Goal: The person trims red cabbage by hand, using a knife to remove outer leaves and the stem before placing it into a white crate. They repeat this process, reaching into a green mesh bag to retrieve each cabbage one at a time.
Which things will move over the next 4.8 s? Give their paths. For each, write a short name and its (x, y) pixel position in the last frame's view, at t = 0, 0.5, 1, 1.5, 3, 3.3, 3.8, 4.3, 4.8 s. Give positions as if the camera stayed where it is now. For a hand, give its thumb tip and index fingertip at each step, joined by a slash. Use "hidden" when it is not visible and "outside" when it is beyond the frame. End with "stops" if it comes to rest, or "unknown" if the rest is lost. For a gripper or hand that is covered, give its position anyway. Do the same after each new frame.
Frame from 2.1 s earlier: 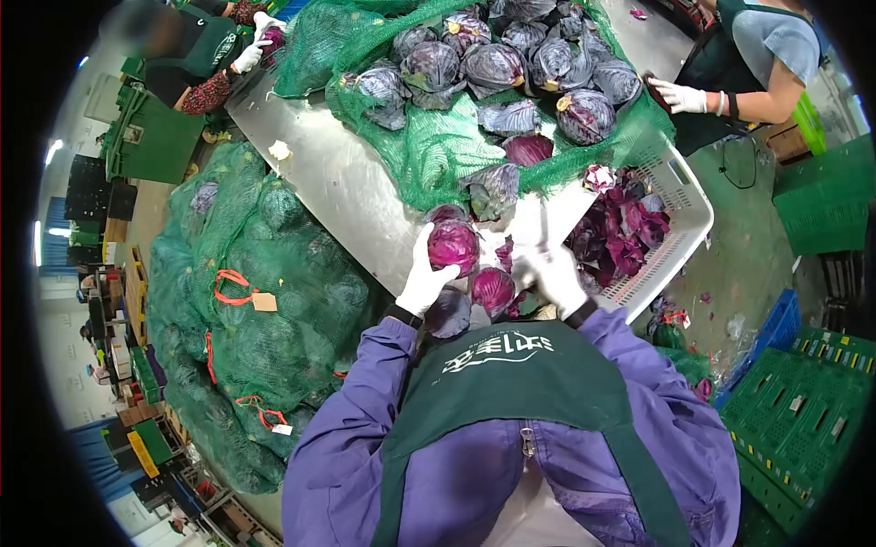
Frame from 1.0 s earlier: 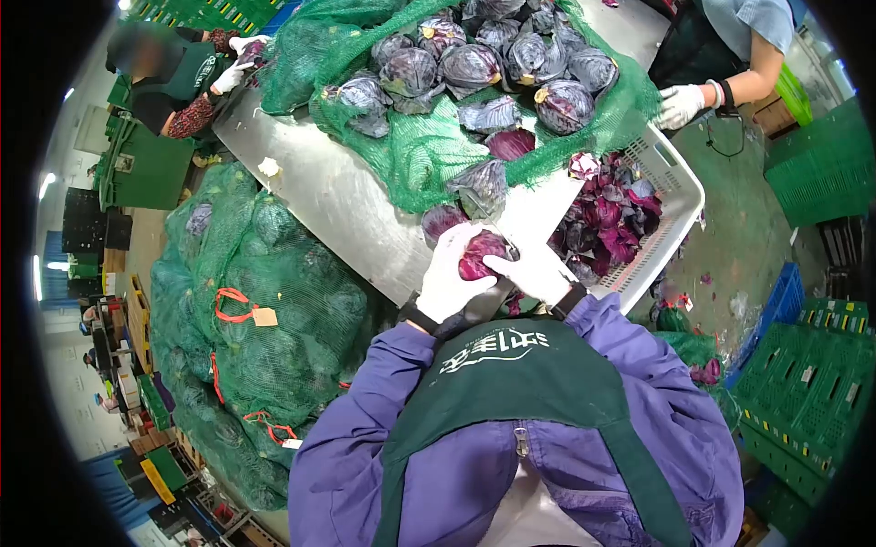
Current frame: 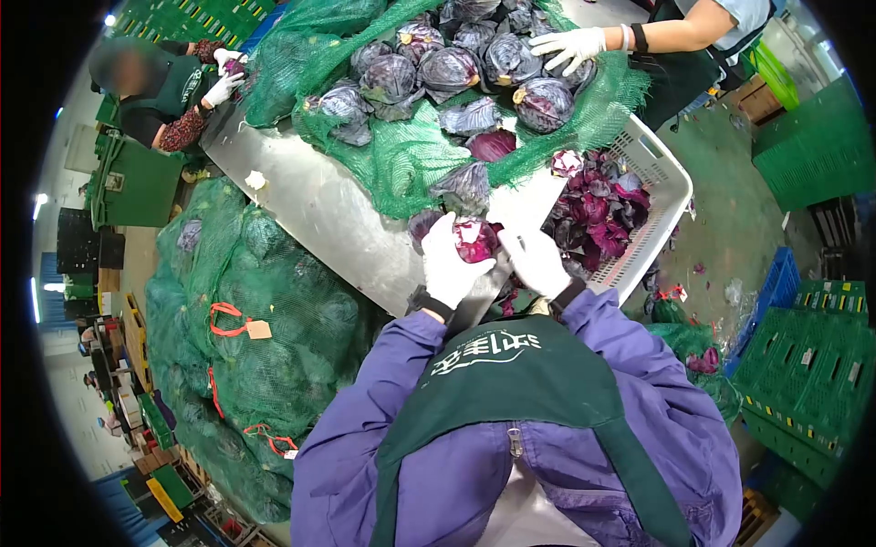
red cabbage: (474, 241) (482, 238) (476, 248) (464, 257) (498, 228) (494, 219) (495, 229) (491, 232) (488, 233)
knife: hidden hidden hidden (536, 200) (514, 199) (511, 194) (507, 187) (509, 215) (539, 178)
left hand: (488, 263)/(451, 215) (494, 254)/(467, 216) (489, 271)/(454, 227) (472, 290)/(444, 234) (507, 258)/(481, 203) (510, 248)/(475, 194) (506, 257)/(474, 201) (501, 261)/(464, 199) (502, 264)/(470, 208)
right hand: (509, 235)/(511, 218) (490, 232)/(494, 212) (499, 220)/(503, 198) (526, 218)/(535, 206) (517, 212)/(508, 196) (506, 214)/(505, 191) (510, 213)/(515, 203) (500, 229)/(502, 202) (528, 201)/(533, 185)

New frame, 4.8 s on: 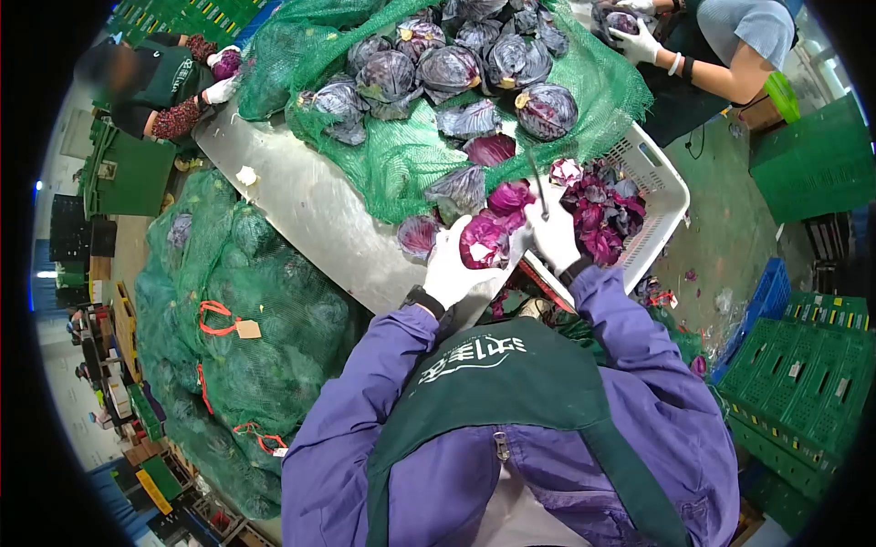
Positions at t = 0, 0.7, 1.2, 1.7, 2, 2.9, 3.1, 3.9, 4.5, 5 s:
red cabbage: (483, 243) (494, 242) (443, 236) (451, 267) (437, 263) (426, 265) (431, 265) (441, 266) (464, 262) (473, 271)
knife: (538, 187) (500, 222) (646, 201) (457, 228) (562, 204) (459, 262) (462, 263) (471, 244) (458, 246) hidden
left hand: (496, 276)/(466, 217) (499, 271)/(481, 217) (444, 247)/(425, 213) (458, 285)/(445, 234) (419, 261)/(434, 238) (394, 247)/(420, 239) (421, 252)/(416, 235) (438, 278)/(457, 263) (478, 284)/(442, 237) (497, 294)/(463, 243)
right hand: (526, 211)/(531, 194) (505, 249)/(513, 242) (611, 209)/(625, 199) (474, 286)/(468, 253) (554, 225)/(565, 208) (451, 275)/(442, 241) (453, 284)/(447, 257) (480, 274)/(473, 243) (473, 272)/(481, 242) (493, 251)/(499, 242)

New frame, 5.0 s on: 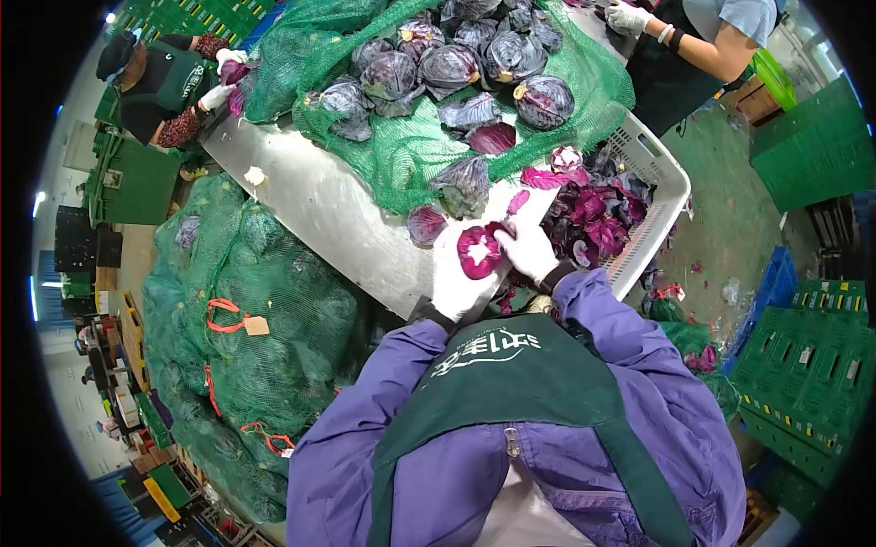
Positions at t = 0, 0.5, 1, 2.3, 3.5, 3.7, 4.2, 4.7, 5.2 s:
red cabbage: (479, 252) (475, 256) (474, 249) (469, 245) (466, 232) (472, 231) (487, 29) outside outside
knife: hidden hidden hidden (489, 240) (517, 218) (508, 207) hidden hidden hidden
large gray-purple cabbage leaf: (461, 186) (461, 186) (461, 186) (461, 186) (461, 186) (461, 186) (461, 186) (440, 166) (454, 155)
left hand: (503, 274)/(469, 224) (490, 286)/(474, 226) (487, 278)/(465, 221) (480, 277)/(456, 219) (475, 254)/(479, 226) (462, 245)/(456, 226) (444, 236)/(409, 200) (429, 177)/(432, 173) (411, 66)/(364, 55)
right hand: (499, 234)/(504, 227) (563, 211)/(563, 193) (489, 249)/(478, 228) (499, 262)/(494, 234) (512, 241)/(503, 239) (502, 229)/(495, 226) (512, 15)/(496, 27) (447, 152)/(439, 136) (593, 198)/(606, 179)

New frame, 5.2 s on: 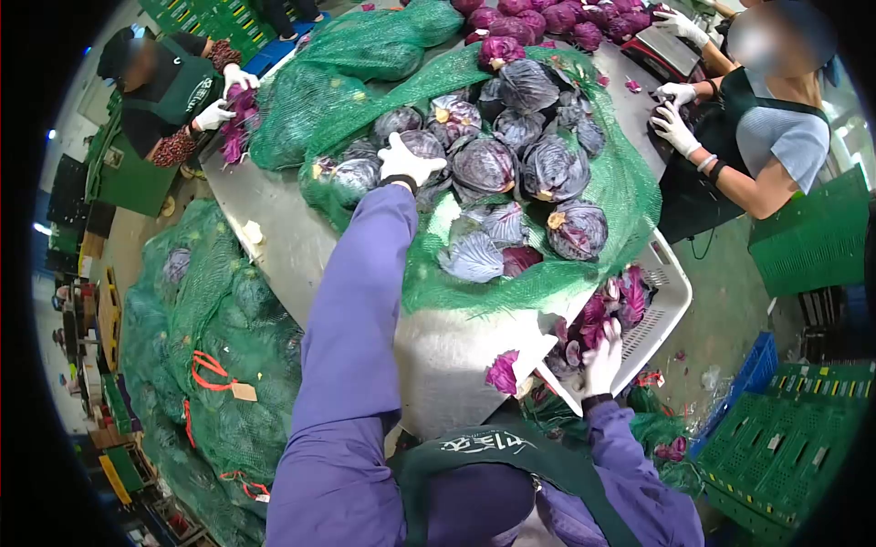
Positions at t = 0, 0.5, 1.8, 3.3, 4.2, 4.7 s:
red cabbage: (418, 155) (430, 241) (443, 360) (459, 379) (442, 372) (451, 368)
knife: hidden (601, 343) hidden hidden hidden (472, 364)
left hand: (442, 160)/(390, 131) (405, 251)/(424, 232) (453, 395)/(420, 351) (458, 382)/(446, 361) (434, 402)/(407, 374) (466, 373)/(428, 353)
right hand: (603, 339)/(620, 320) (584, 347)/(587, 333) (475, 365)/(468, 355) (592, 346)/(596, 330) (581, 337)/(592, 328) (480, 387)/(487, 360)

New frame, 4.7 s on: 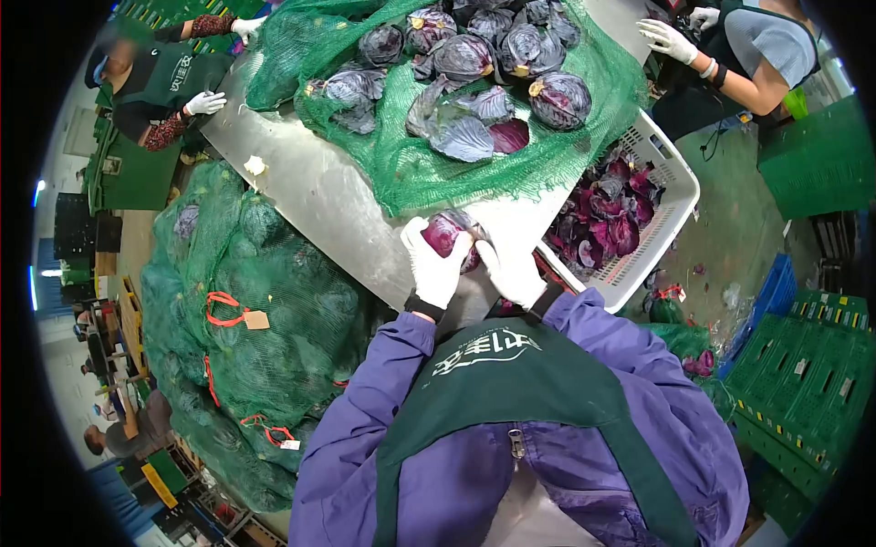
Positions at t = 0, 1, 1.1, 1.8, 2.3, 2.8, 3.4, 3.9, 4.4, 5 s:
red cabbage: (452, 239) (454, 252) (468, 259) (463, 254) (464, 254) (481, 265) (473, 264) (481, 253) (482, 235) (468, 258)
knife: (469, 224) hidden hidden (520, 226) (511, 227) (502, 228) (614, 195) (558, 203) (484, 215) hidden
left hand: (465, 237)/(424, 221) (460, 256)/(432, 224) (459, 262)/(443, 231) (451, 248)/(445, 223) (446, 249)/(442, 223) (485, 282)/(475, 227) (459, 264)/(458, 231) (491, 286)/(471, 221) (500, 253)/(469, 209) (486, 285)/(441, 236)
right hand: (481, 249)/(485, 219) (522, 221)/(531, 201) (573, 214)/(570, 214) (517, 256)/(513, 218) (539, 243)/(546, 239) (515, 258)/(503, 220) (601, 213)/(613, 201) (510, 232)/(508, 207) (495, 238)/(505, 215) (599, 206)/(593, 214)

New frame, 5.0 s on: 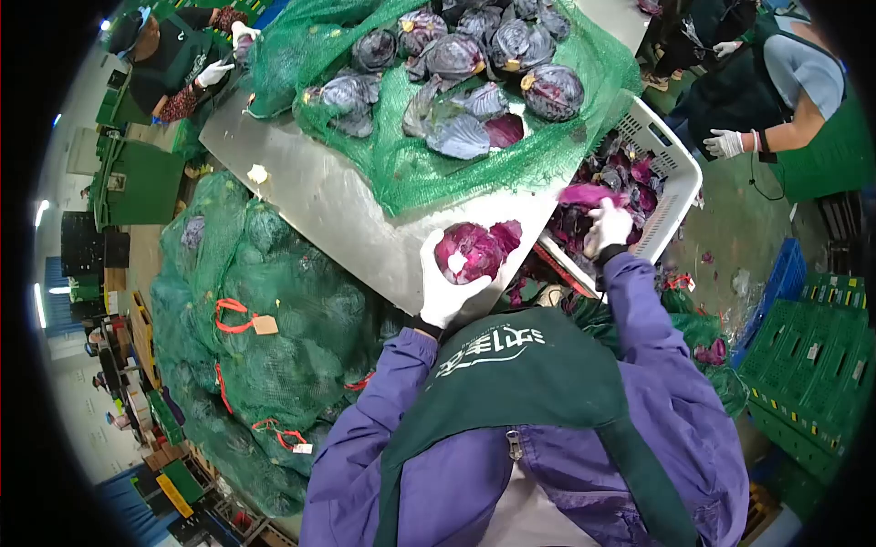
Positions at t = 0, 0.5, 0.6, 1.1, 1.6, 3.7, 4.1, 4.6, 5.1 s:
red cabbage: (468, 253) (483, 248) (481, 249) (468, 237) (471, 235) (449, 104) (423, 90) outside outside
knife: hidden hidden hidden (488, 235) (482, 226) (584, 222) (573, 217) (573, 235) (574, 238)
left hand: (487, 279)/(440, 232) (487, 283)/(470, 216) (486, 284)/(469, 214) (474, 269)/(459, 203) (477, 267)/(464, 202) (423, 120)/(416, 120) (431, 70)/(419, 74) outside (359, 104)/(337, 75)
right hand: (598, 195)/(593, 203) (507, 219)/(502, 208) (534, 193)/(533, 188) (496, 250)/(498, 239) (493, 256)/(499, 240) (570, 239)/(564, 232) (563, 233)/(554, 229) (561, 253)/(556, 247) (565, 260)/(562, 255)

